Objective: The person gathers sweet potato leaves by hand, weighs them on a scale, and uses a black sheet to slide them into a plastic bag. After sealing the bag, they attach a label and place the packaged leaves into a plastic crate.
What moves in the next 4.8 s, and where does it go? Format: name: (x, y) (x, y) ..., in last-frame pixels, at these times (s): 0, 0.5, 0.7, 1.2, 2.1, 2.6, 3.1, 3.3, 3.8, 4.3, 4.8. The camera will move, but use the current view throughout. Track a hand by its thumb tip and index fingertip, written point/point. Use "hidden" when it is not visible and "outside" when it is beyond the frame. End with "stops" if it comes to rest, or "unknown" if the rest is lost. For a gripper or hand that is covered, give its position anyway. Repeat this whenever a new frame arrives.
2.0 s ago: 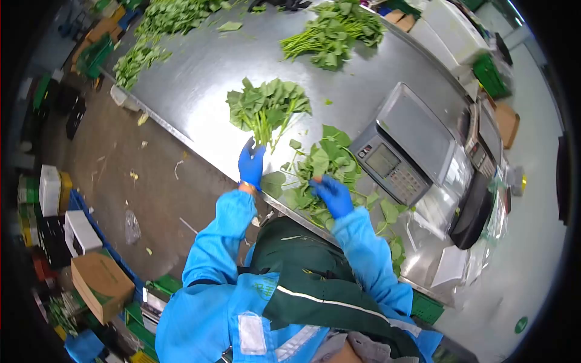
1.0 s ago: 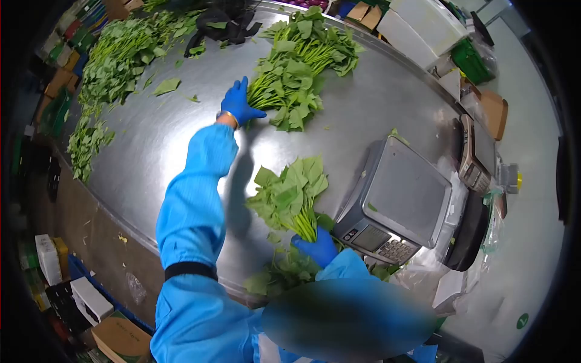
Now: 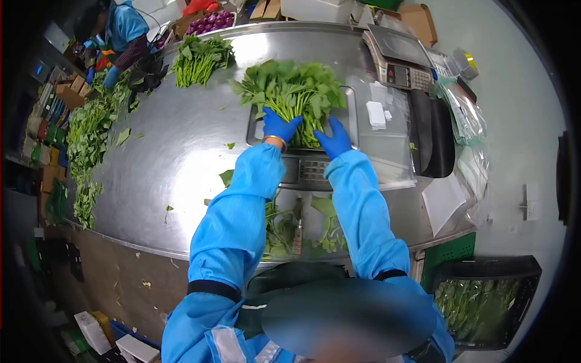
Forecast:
bunch of sweet potato leaves: (304, 98) (292, 101) (292, 101) (292, 101) (292, 101) (298, 97) (409, 133) (450, 169) (428, 169) (420, 172) (417, 172)
flexible black sheet: (432, 134) (430, 132) (435, 141) (423, 172) (423, 172) (423, 172) (423, 172) (423, 172) (423, 172) (423, 172) (420, 177)
left hand: (296, 117)/(262, 105) (253, 166)/(241, 158) (234, 184)/(227, 177) (263, 123)/(258, 123) (216, 135)/(207, 130) (298, 99)/(291, 93) (394, 143)/(392, 138) (427, 175)/(424, 170) (427, 198)/(425, 175) (400, 181)/(395, 167) (393, 172)/(390, 166)
right hand: (318, 132)/(332, 117) (421, 157)/(426, 153) (430, 171)/(433, 165) (372, 177)/(378, 162) (324, 180)/(324, 166) (308, 107)/(305, 110) (390, 154)/(397, 143) (423, 183)/(436, 176) (408, 206)/(419, 190) (432, 204)/(435, 189) (444, 199)/(442, 191)

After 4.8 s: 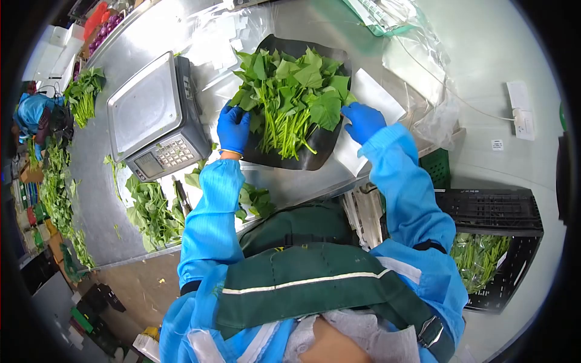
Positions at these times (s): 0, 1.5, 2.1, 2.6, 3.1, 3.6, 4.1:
bunch of sweet potato leaves: (290, 100) (291, 94) (301, 98) (297, 126) (297, 143) (318, 170) (329, 166)
flexible black sheet: (292, 107) (289, 100) (305, 106) (292, 122) (297, 154) (310, 180) (314, 179)
left hand: (249, 116)/(243, 110) (298, 131)/(298, 117) (273, 97)/(276, 92) (294, 147)/(295, 112) (278, 161)/(280, 151) (250, 103)/(249, 92) (259, 127)/(259, 119)
right hand: (347, 125)/(341, 112) (293, 187)/(287, 181) (314, 132)/(314, 126) (297, 106)/(292, 86) (304, 152)/(304, 110) (331, 218)/(350, 178) (331, 214)/(352, 180)

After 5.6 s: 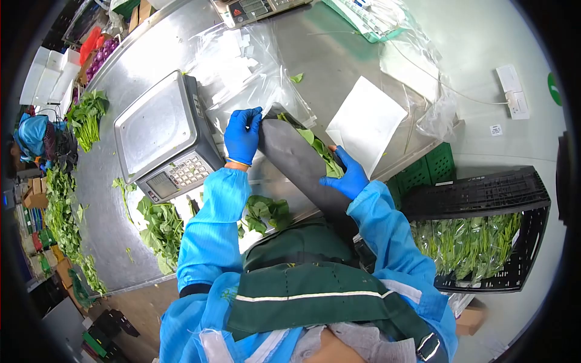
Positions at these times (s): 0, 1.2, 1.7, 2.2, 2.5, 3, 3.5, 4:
bunch of sweet potato leaves: (320, 150) (338, 132) (310, 138) (300, 146) (302, 146) (319, 152) (297, 169) (331, 163)
flexible black sheet: (304, 168) (316, 153) (293, 140) (284, 148) (285, 152) (320, 155) (286, 173) (348, 164)
clear plastic bag: (263, 98) (284, 94) (271, 114) (263, 118) (266, 129) (281, 147) (298, 201) (338, 181)
left hand: (258, 116)/(256, 110) (261, 112)/(250, 107) (275, 140)/(275, 136) (261, 161)/(262, 162) (274, 184)/(273, 186) (278, 197)/(277, 193) (220, 219)/(237, 219) (309, 215)/(279, 147)
right hand: (323, 181)/(333, 148) (330, 152)/(342, 135) (319, 109)/(317, 106) (320, 137)/(317, 138) (326, 156)/(320, 156) (334, 134)/(321, 130) (378, 138)/(367, 113) (395, 230)/(399, 215)

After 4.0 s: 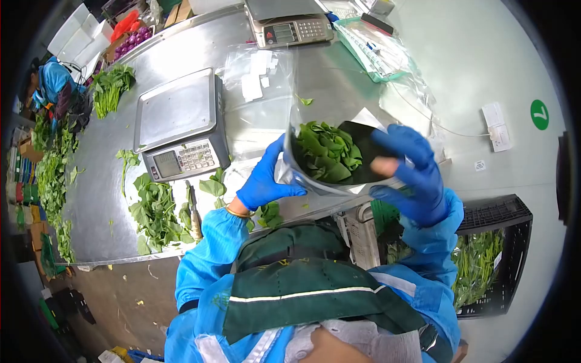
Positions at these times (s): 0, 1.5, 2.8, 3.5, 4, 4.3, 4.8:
bunch of sweet potato leaves: (327, 152) (317, 186) (309, 204) (306, 204) (301, 204) (300, 202) (299, 198)
flexible black sheet: (340, 156) (318, 100) stops
clear plastic bag: (331, 168) (319, 193) (313, 215) (306, 213) (301, 204) (300, 202) (300, 198)
left hand: (303, 194)/(288, 135) (301, 200)/(299, 188) (281, 262)/(286, 261) (273, 253)/(276, 247) (260, 227)/(264, 239) (256, 223)/(262, 235) (255, 217)/(262, 226)
right hand: (376, 187)/(377, 161) (357, 225)/(358, 223) (348, 293)/(348, 289) (351, 236)/(351, 231) (341, 231)/(339, 229) (337, 222)/(337, 218) (342, 218)/(339, 218)

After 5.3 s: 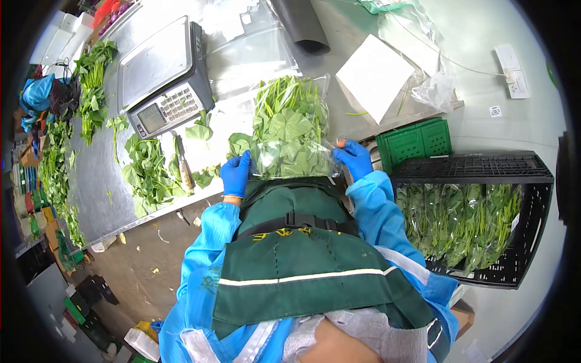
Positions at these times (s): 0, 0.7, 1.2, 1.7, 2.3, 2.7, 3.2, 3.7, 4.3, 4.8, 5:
bunch of sweet potato leaves: (290, 127) (288, 123) (331, 130) (364, 145) (395, 187) (422, 190) (473, 187) (513, 208) (504, 213) (492, 207) (498, 208)
clear plastic bag: (290, 127) (288, 123) (331, 130) (364, 145) (395, 187) (422, 190) (473, 187) (513, 208) (504, 213) (492, 207) (498, 208)
left hand: (246, 153)/(250, 162) (245, 155)/(247, 130) (304, 137)/(310, 119) (352, 159)/(358, 140) (395, 184)/(400, 189) (435, 199)/(440, 202) (470, 238)/(475, 222) (453, 261)/(460, 250) (510, 215)/(532, 221) (497, 206)/(512, 205) (492, 236)/(506, 237)
right hand: (337, 152)/(338, 143) (339, 145)/(332, 133) (396, 100)/(385, 96) (386, 199)/(383, 174) (418, 225)/(413, 209) (439, 244)/(433, 230) (435, 253)/(473, 254) (506, 255)/(522, 249) (456, 259)/(470, 257) (368, 277)/(371, 274) (393, 268)/(396, 264)

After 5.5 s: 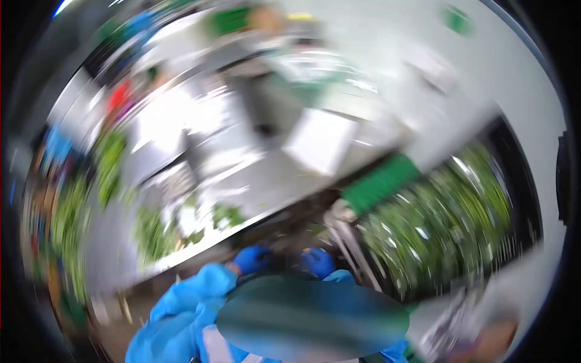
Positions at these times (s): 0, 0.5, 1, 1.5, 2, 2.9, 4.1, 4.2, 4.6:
bunch of sweet potato leaves: (111, 152) (111, 152) (111, 152) (111, 152) (111, 152) (111, 152) (110, 146) (110, 140) (151, 142)
bunch of sweet potato leaves: (109, 185) (109, 185) (109, 185) (109, 185) (109, 185) (109, 184) (116, 211) stops
left hand: (268, 260)/(270, 252) (203, 285)/(199, 281) (239, 345)/(245, 345) (222, 326)/(225, 326) (119, 288)/(118, 286) (109, 201)/(103, 191) (105, 159)/(106, 153) (104, 157)/(106, 149) (138, 162)/(139, 156)
right hand: (306, 255)/(305, 251) (191, 249)/(189, 249) (166, 310)/(167, 313) (171, 284)/(172, 284) (129, 252)/(129, 252) (116, 165)/(124, 160) (109, 154)/(113, 148) (108, 151)/(113, 142) (158, 149)/(162, 142)

